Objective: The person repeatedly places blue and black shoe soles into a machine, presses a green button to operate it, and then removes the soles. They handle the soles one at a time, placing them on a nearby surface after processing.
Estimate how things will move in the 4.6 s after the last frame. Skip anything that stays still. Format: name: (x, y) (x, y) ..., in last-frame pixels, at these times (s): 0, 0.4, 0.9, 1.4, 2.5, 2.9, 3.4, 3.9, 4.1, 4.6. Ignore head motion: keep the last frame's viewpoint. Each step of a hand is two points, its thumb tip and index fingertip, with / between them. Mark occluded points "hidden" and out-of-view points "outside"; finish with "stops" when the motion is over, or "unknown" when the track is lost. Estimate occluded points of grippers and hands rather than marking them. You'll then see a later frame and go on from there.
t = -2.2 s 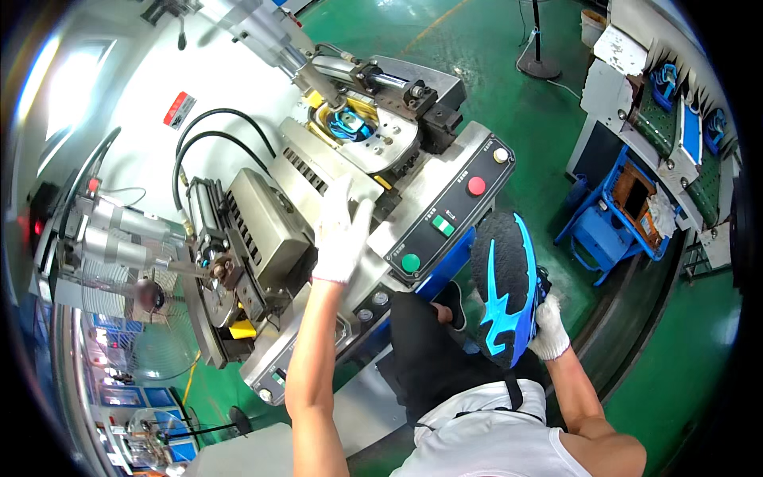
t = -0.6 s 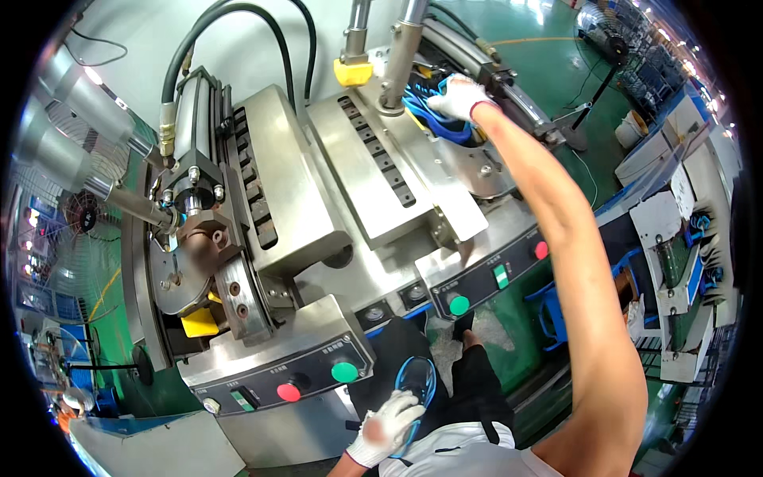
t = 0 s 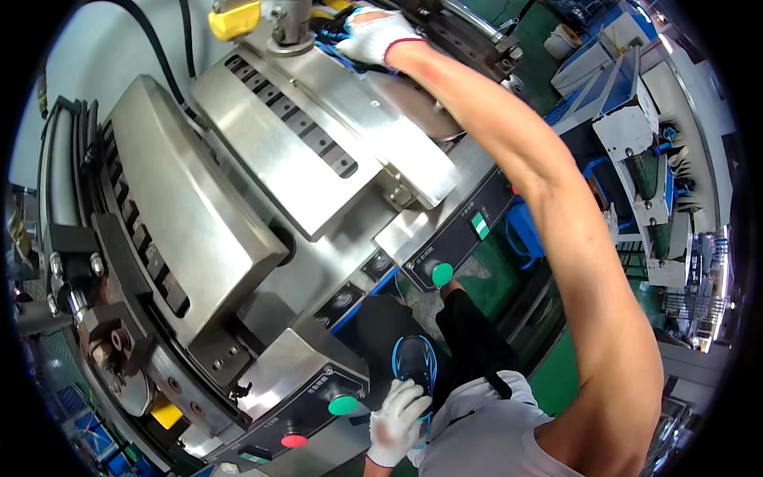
black and blue sneaker: (414, 372) (415, 374) (426, 367) (577, 314) hidden hidden hidden hidden hidden hidden
black and blue sneaker: (348, 38) (348, 29) outside stops
black and blue sneaker: hidden hidden hidden hidden outside outside (356, 466) (452, 344) (469, 345) (398, 337)
black and blue sneaker: hidden hidden hidden hidden hidden hidden (134, 390) (128, 282) (148, 271) (166, 457)
left hand: (419, 417)/(428, 399) (427, 408)/(432, 386) (436, 377)/(427, 360) (609, 333)/(625, 300) outside outside outside (145, 296)/(107, 283) (139, 250)/(110, 251) (188, 475)/(151, 475)
right hand: (352, 45)/(358, 39) (334, 57)/(361, 38) (429, 312)/(441, 252) (552, 358)/(602, 319) (605, 227)/(607, 219) (504, 281)/(499, 255) (379, 443)/(366, 434) (448, 382)/(416, 357) (489, 380)/(455, 343) (452, 388)/(457, 373)

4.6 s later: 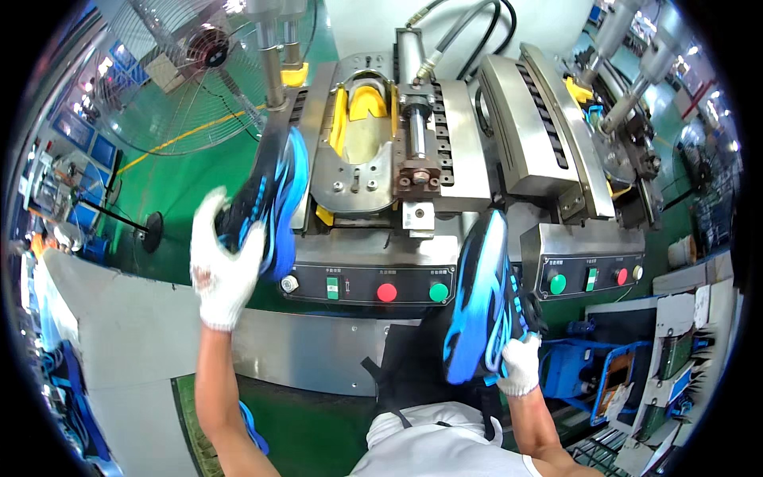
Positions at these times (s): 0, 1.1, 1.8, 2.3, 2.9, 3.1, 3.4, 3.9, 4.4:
black and blue sneaker: (486, 298) (364, 131) (374, 129) hidden hidden hidden hidden hidden hidden
black and blue sneaker: (267, 203) (275, 346) (355, 369) (595, 397) (675, 394) (677, 382) hidden hidden hidden
left hand: (253, 232)/(222, 196) (290, 366)/(268, 354) (343, 357)/(339, 355) (576, 409)/(606, 375) (496, 396)/(502, 372) (467, 388)/(465, 371) (336, 394)/(333, 396) outside outside
right hand: (489, 358)/(501, 349) (336, 121)/(359, 118) (420, 386)/(433, 331) (547, 411)/(579, 393) (667, 369)/(667, 374) (668, 353)/(668, 361) (578, 340)/(578, 342) (532, 318)/(540, 294) (538, 330)/(543, 307)

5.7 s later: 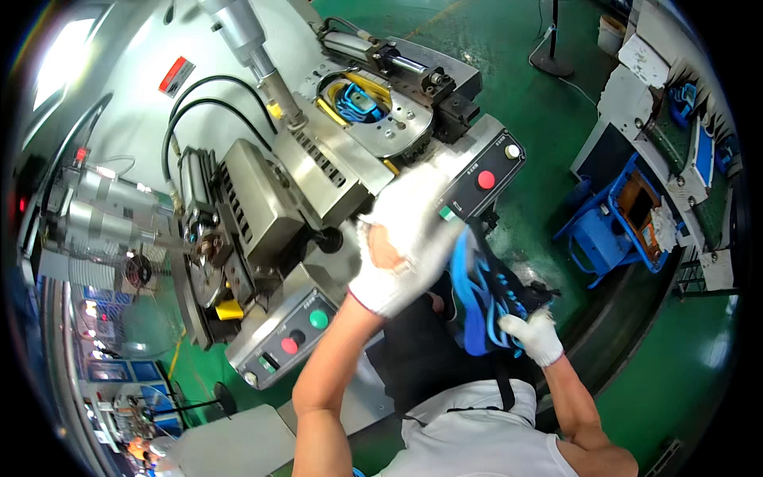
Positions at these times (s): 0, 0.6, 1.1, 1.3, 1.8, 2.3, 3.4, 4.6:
black and blue sneaker: (356, 103) (354, 108) (314, 232) (365, 336) (355, 324) (350, 323) (370, 326) (502, 365)
black and blue sneaker: (489, 295) (519, 233) (461, 138) (370, 85) (360, 98) (376, 88) (339, 104) (333, 78)
left hand: (447, 229)/(438, 187) (333, 85)/(328, 79) (377, 307)/(382, 289) (402, 367)/(413, 354) (392, 376)/(403, 364) (394, 380)/(400, 366) (397, 374)/(408, 358) (467, 277)/(471, 279)
right hand: (501, 321)/(503, 295) (533, 293)/(541, 315) (495, 176)/(499, 174) (386, 82)/(412, 78) (350, 97)/(363, 76) (360, 83)/(373, 60) (351, 111)/(362, 100) (468, 377)/(500, 321)

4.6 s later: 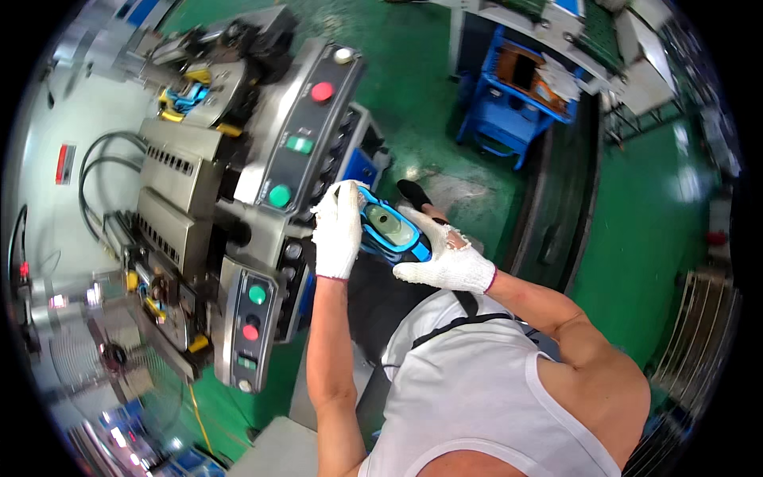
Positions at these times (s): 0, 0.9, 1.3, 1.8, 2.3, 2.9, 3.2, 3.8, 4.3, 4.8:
black and blue sneaker: (387, 229) (624, 45) hidden hidden hidden hidden hidden hidden hidden hidden
black and blue sneaker: (153, 305) (153, 305) (153, 305) (153, 305) (153, 305) (179, 283) (182, 287) (270, 416) (324, 401) (330, 399)
black and blue sneaker: hidden hidden (370, 430) (409, 433) (313, 402) (293, 268) (308, 258) (203, 299) (176, 279) (185, 269)
left hand: (347, 185)/(358, 188) (409, 265)/(400, 251) (366, 330)/(361, 328) (413, 428)/(410, 442) (343, 399)/(325, 393) (176, 278)/(159, 287) (165, 270)/(157, 278) (282, 423)/(273, 427) (342, 399)/(332, 406) (344, 403)/(335, 408)
right hand: (399, 273)/(406, 212) (614, 29)/(619, 43) (545, 84)/(544, 82) (415, 173)/(413, 155) (341, 336)/(347, 339) (325, 247)/(313, 240) (345, 255)/(332, 233) (240, 279)/(243, 274) (164, 277)/(167, 268) (179, 275)/(176, 255)

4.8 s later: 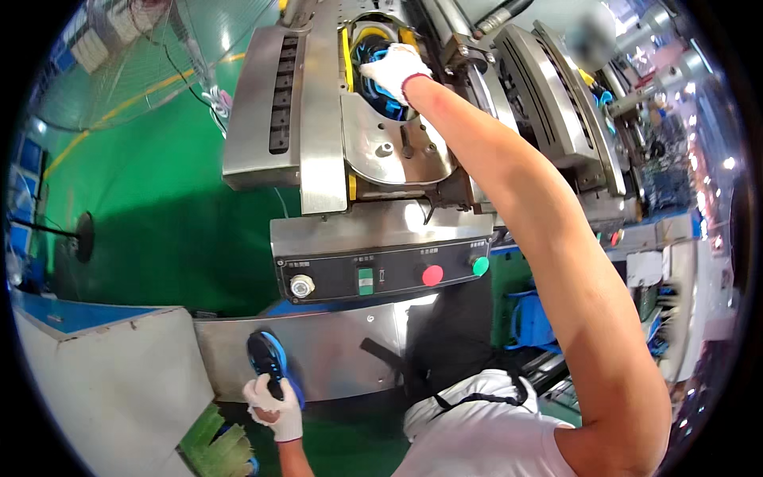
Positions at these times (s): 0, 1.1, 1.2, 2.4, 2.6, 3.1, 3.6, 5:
black and blue sneaker: (273, 365) (357, 348) (357, 347) (365, 340) (365, 340) (365, 340) (365, 340) (357, 346)
black and blue sneaker: (384, 81) (432, 55) (432, 55) (432, 55) (432, 55) (432, 55) (432, 55) hidden
left hand: (281, 383)/(266, 379) (363, 350)/(354, 343) (364, 350)/(354, 342) unknown
right hand: (368, 69)/(385, 60) (456, 351)/(451, 312) (453, 348)/(448, 311) (423, 306)/(417, 299) (429, 306)/(420, 301) (427, 306)/(420, 302) (432, 308)/(437, 309) (397, 366)/(385, 335)

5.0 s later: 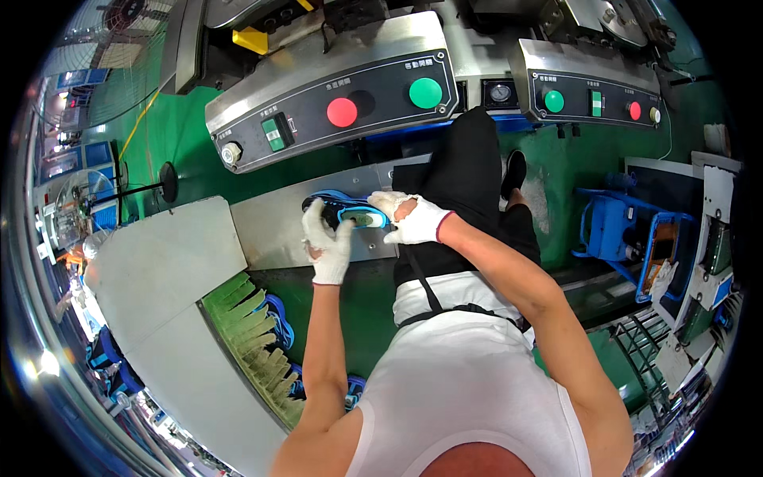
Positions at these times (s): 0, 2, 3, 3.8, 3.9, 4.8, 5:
black and blue sneaker: (354, 389) hidden (377, 384) (329, 301) (340, 285) (612, 219) (593, 210)
left hand: (334, 218)/(319, 202) (530, 241)/(536, 216) (354, 397)/(358, 401) (307, 304)/(307, 301) (306, 283)/(312, 276) (647, 52)/(645, 12) outside

